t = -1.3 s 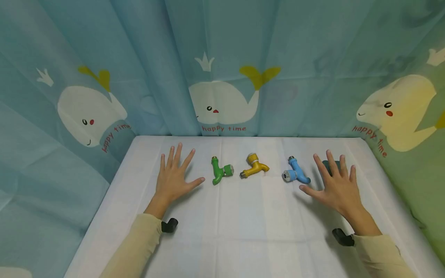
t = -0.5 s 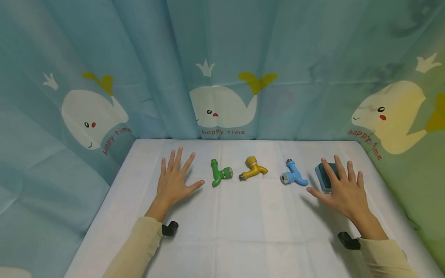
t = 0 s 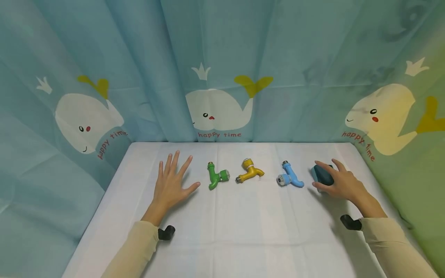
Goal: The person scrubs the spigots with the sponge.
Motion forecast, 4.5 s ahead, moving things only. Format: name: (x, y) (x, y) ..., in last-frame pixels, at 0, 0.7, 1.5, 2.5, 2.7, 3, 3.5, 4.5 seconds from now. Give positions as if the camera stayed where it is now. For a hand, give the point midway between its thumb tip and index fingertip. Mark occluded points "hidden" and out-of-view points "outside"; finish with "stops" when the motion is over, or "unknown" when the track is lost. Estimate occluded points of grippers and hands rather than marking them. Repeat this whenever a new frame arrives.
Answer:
blue sponge with dark scouring pad: (323, 177) (321, 178) (328, 180) (335, 184) (334, 187) (335, 188) (336, 190) (295, 186)
blue plastic spigot: (290, 177) (290, 177) (290, 177) (290, 177) (290, 177) (293, 184) (293, 184) (279, 182)
left hand: (194, 171) (192, 172) (240, 170) (291, 179) (293, 183) (291, 189) (295, 189) (282, 180)
right hand: (316, 174) (318, 176) (323, 174) (330, 179) (330, 181) (330, 183) (332, 185) (296, 180)

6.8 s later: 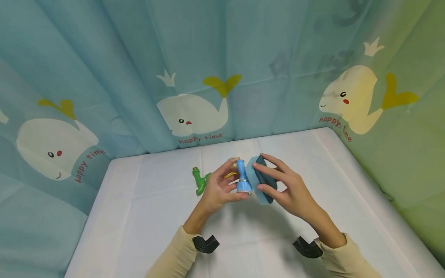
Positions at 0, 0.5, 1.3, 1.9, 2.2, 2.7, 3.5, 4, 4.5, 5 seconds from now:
blue sponge with dark scouring pad: (261, 180) (261, 181) (264, 175) (259, 179) (257, 178) (262, 178) (255, 180) stops
blue plastic spigot: (243, 178) (241, 180) (240, 179) (237, 174) (236, 172) (237, 175) (238, 177) (238, 176) (234, 171) (234, 174)
left hand: (244, 177) (240, 179) (237, 179) (234, 171) (232, 169) (234, 173) (236, 175) (236, 172) (234, 170) (233, 170)
right hand: (256, 179) (256, 177) (258, 172) (251, 179) (250, 181) (252, 177) (249, 180) stops

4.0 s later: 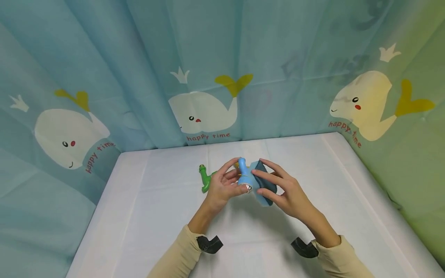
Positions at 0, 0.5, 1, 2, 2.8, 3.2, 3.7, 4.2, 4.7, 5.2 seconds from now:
left hand: (244, 172) (242, 169) (241, 169) (238, 173) (235, 168) (237, 173) (235, 170) (241, 176) (242, 177) (239, 174)
right hand: (257, 183) (255, 184) (257, 181) (267, 178) (266, 174) (264, 173) (265, 172) (250, 172) stops

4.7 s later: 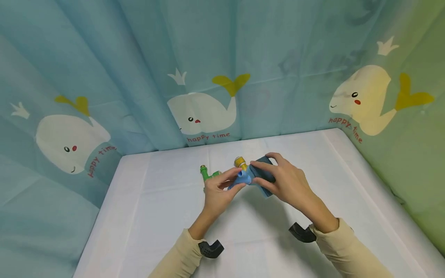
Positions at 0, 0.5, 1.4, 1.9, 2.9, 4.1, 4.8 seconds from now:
blue sponge with dark scouring pad: (263, 176) (259, 175) (259, 172) (263, 173) (259, 187) (255, 187) (253, 179)
blue plastic spigot: (243, 178) (238, 174) (235, 171) (241, 177) (243, 177) (237, 177) (231, 172)
left hand: (242, 177) (239, 173) (233, 168) (233, 172) (241, 177) (237, 178) (231, 172)
right hand: (251, 173) (250, 171) (254, 168) (261, 167) (251, 183) (247, 183) (245, 178)

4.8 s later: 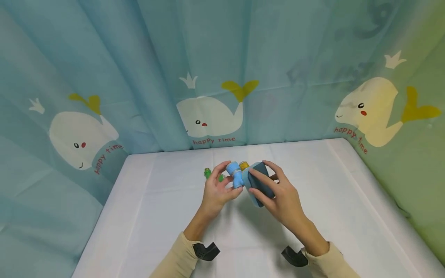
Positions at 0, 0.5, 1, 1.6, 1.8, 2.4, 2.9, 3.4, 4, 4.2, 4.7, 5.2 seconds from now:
blue sponge with dark scouring pad: (259, 184) (260, 185) (266, 186) (257, 182) (260, 179) (257, 183) (279, 181) (255, 184) (256, 190) (260, 189) (259, 190) (266, 187)
blue plastic spigot: (236, 175) (239, 178) (243, 184) (237, 173) (236, 173) (236, 175) (241, 181) (234, 188) (235, 191) (239, 189) (237, 186) (242, 183)
left hand: (236, 175) (239, 179) (239, 183) (237, 173) (235, 172) (239, 179) (238, 179) (243, 187) (244, 192) (244, 191) (241, 189) (236, 185)
right hand: (251, 182) (251, 179) (256, 178) (250, 180) (251, 180) (247, 182) (274, 177) (250, 181) (251, 185) (253, 185) (252, 186) (257, 183)

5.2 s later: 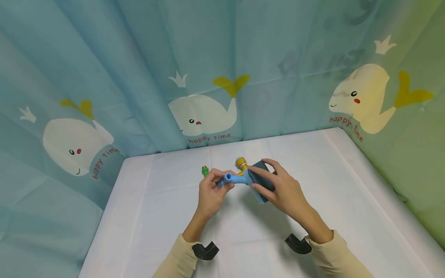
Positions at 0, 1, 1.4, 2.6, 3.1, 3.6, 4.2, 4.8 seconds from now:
blue sponge with dark scouring pad: (261, 181) (260, 176) (257, 180) (256, 183) (261, 185) (256, 186) (253, 189) (255, 184)
blue plastic spigot: (238, 179) (230, 172) (231, 173) (235, 187) (235, 190) (235, 187) (234, 185) (234, 180)
left hand: (232, 182) (224, 171) (223, 169) (236, 186) (236, 189) (233, 185) (233, 185) (234, 179)
right hand: (252, 178) (260, 171) (261, 172) (252, 178) (252, 180) (250, 179) (243, 183) (245, 180)

